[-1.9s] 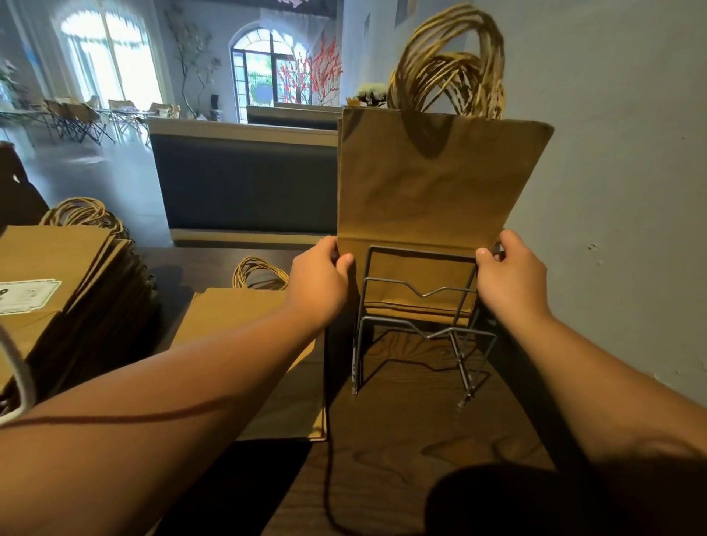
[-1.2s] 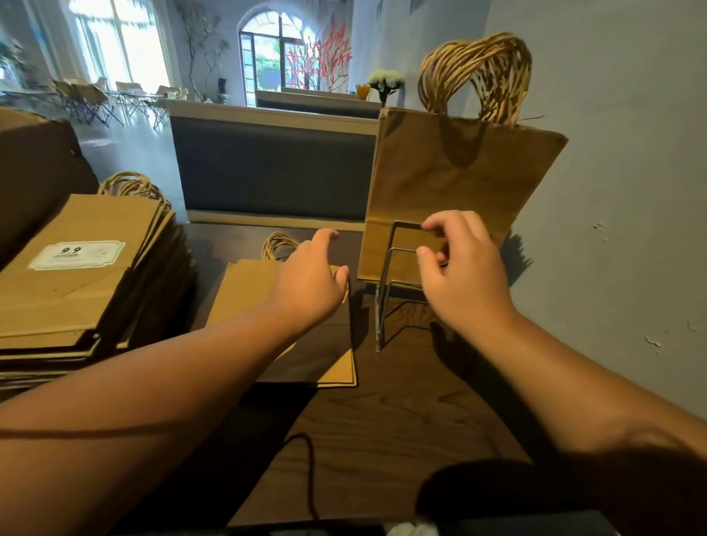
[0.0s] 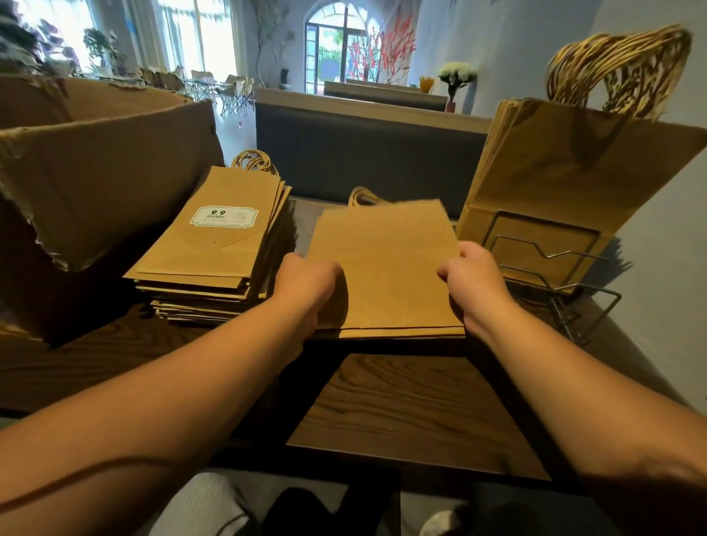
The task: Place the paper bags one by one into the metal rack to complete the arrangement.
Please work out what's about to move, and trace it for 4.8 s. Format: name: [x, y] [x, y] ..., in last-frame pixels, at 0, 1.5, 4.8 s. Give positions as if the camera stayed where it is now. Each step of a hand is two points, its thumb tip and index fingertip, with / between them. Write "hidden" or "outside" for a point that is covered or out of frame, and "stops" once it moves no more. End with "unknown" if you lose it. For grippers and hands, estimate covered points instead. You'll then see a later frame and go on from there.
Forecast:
bunch of large brown paper bags: [387, 265] [642, 77] [532, 183]
left hand: [336, 263]/[317, 257] [507, 162]/[494, 142] [444, 215]/[433, 207]
right hand: [441, 269]/[433, 252] [660, 168]/[687, 134] [576, 243]/[573, 256]

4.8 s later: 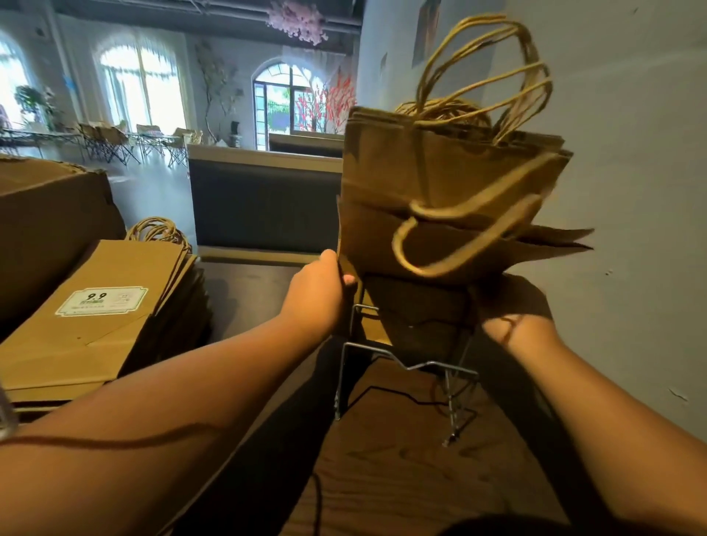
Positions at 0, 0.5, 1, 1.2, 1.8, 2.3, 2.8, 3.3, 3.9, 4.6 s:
bunch of large brown paper bags: [436, 238] [420, 262] [408, 262] [402, 262] [402, 263] [365, 260] [367, 259] [430, 230] stops
bunch of small labelled paper bags: [102, 301] [102, 301] [102, 301] [102, 301] [102, 301] [102, 301] [102, 301] [102, 301] [111, 300] [113, 290]
left hand: [354, 277]/[343, 269] [345, 309]/[339, 305] [338, 265]/[330, 253] [309, 248]/[314, 247] [310, 260]/[336, 263] [260, 238]/[297, 239] [273, 225]/[305, 233] [234, 274]/[222, 232] [2, 338]/[16, 326] outside
right hand: [481, 296]/[482, 308] [472, 309]/[481, 334] [458, 285]/[470, 289] [474, 273]/[463, 279] [472, 270]/[451, 285] [450, 265]/[418, 261] [441, 255]/[425, 245] [366, 279]/[380, 256] [116, 332]/[125, 347] [121, 331]/[118, 331]

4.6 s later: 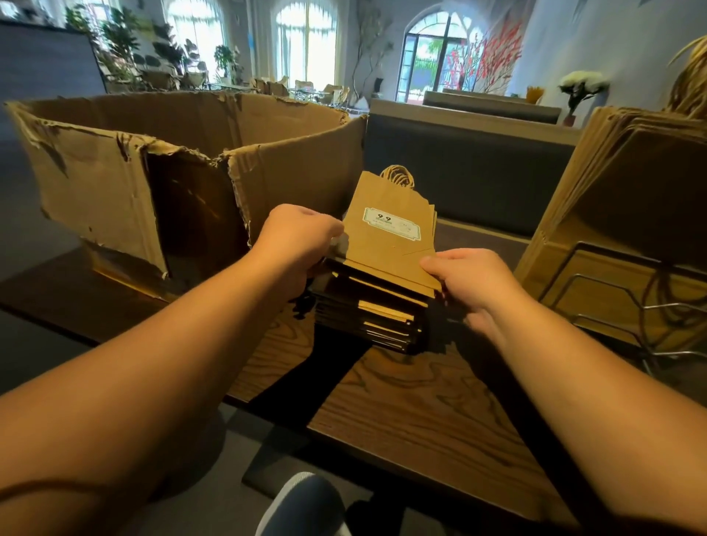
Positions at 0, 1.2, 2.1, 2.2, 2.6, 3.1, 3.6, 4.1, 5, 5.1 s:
bunch of small labelled paper bags: [391, 224] [393, 168] [624, 102] [667, 114] [633, 196] [596, 252] [591, 268] [607, 273] [659, 268] [659, 268]
left hand: [342, 233]/[345, 230] [370, 241]/[358, 209] [561, 202]/[558, 151] [607, 202]/[609, 157] [607, 247]/[617, 223] [597, 263]/[582, 278] [610, 256]/[597, 259] [595, 276]/[576, 237] [362, 308]/[359, 260] [365, 297]/[359, 257]
right hand: [419, 261]/[418, 261] [411, 220]/[446, 193] [658, 199]/[678, 177] outside outside [682, 283]/[690, 309] [692, 295]/[702, 320] outside [415, 285]/[416, 305] [415, 281]/[418, 302]

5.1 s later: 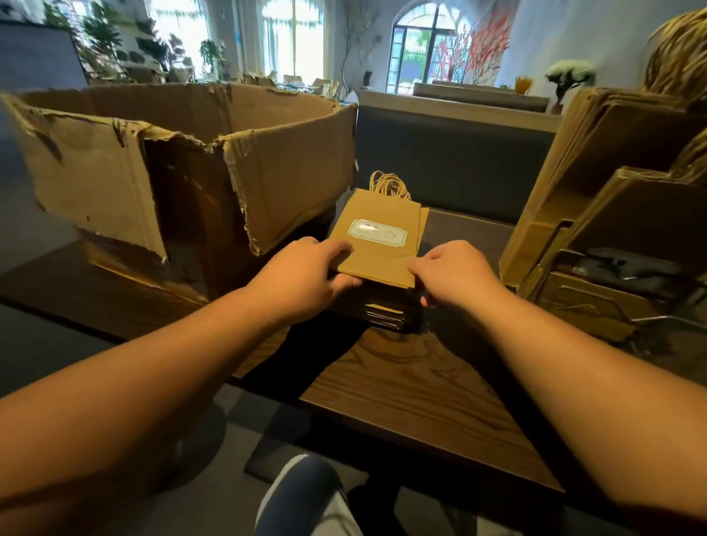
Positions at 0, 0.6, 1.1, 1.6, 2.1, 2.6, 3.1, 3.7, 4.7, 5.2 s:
bunch of small labelled paper bags: [378, 232] [380, 223] [458, 151] [551, 283] outside outside [699, 177] [673, 203] [643, 255] [643, 255]
left hand: [360, 278]/[353, 240] [367, 281]/[356, 232] [398, 229]/[394, 195] [492, 353]/[494, 321] [595, 266]/[595, 235] [588, 265]/[590, 259] [570, 245]/[579, 261] [559, 264]/[552, 262] [570, 263]/[547, 237] [418, 254]/[405, 216]
right hand: [408, 261]/[411, 282] [395, 255]/[395, 248] [453, 263]/[469, 237] [561, 359]/[579, 338] outside outside [696, 241]/[706, 233] [682, 249]/[682, 267] outside [457, 281]/[462, 235]

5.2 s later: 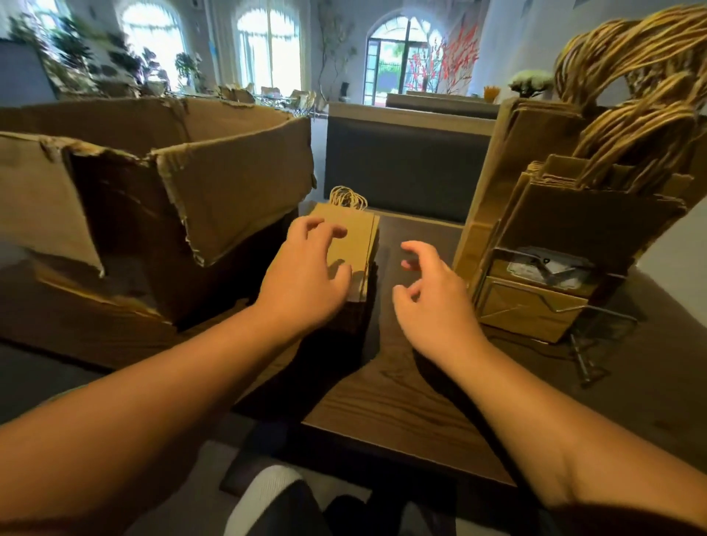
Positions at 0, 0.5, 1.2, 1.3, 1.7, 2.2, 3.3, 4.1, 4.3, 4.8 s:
bunch of small plain paper bags: [345, 245] [324, 247] [326, 238] [327, 226] [340, 171] [486, 287] [690, 120] [623, 182] [628, 184] [660, 150]
left hand: [357, 259]/[345, 223] [315, 298]/[319, 265] [323, 294]/[318, 250] [326, 291]/[317, 244] [333, 237]/[304, 194] [443, 349]/[432, 313] [517, 258]/[513, 235] [509, 272]/[506, 263] [508, 273]/[502, 264] [514, 247]/[508, 259]
right hand: [396, 283]/[398, 239] [365, 279]/[359, 283] [346, 262]/[345, 257] [348, 256]/[346, 242] [399, 256]/[400, 225] [486, 359]/[504, 336] [663, 205]/outside [629, 219]/[650, 200] [624, 221]/[645, 195] [631, 220]/[667, 195]

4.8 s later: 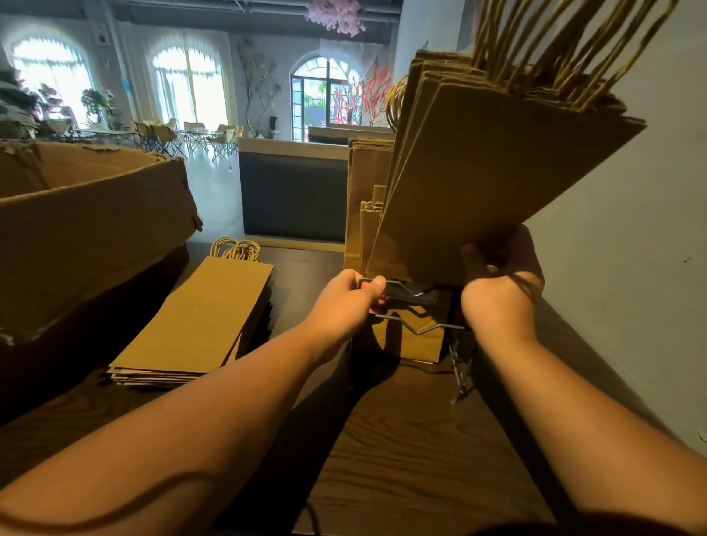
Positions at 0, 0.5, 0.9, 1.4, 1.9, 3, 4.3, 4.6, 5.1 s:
bunch of small plain paper bags: [475, 182] [452, 220] [448, 212] [444, 240] [425, 265] [417, 279] [410, 286] stops
left hand: [381, 278]/[379, 289] [381, 268]/[375, 286] [382, 263]/[372, 277] [382, 271]/[368, 285] [383, 271]/[372, 274] [389, 207]/[369, 182] [179, 345]/[164, 311] [180, 356]/[182, 328] [198, 372]/[190, 330]
right hand: [467, 245]/[493, 220] [455, 255]/[471, 232] [457, 269]/[462, 250] [462, 275]/[461, 303] [451, 275]/[461, 277] [471, 214]/[497, 168] [224, 332]/[227, 316] [237, 344]/[233, 322] [254, 330]/[254, 317]

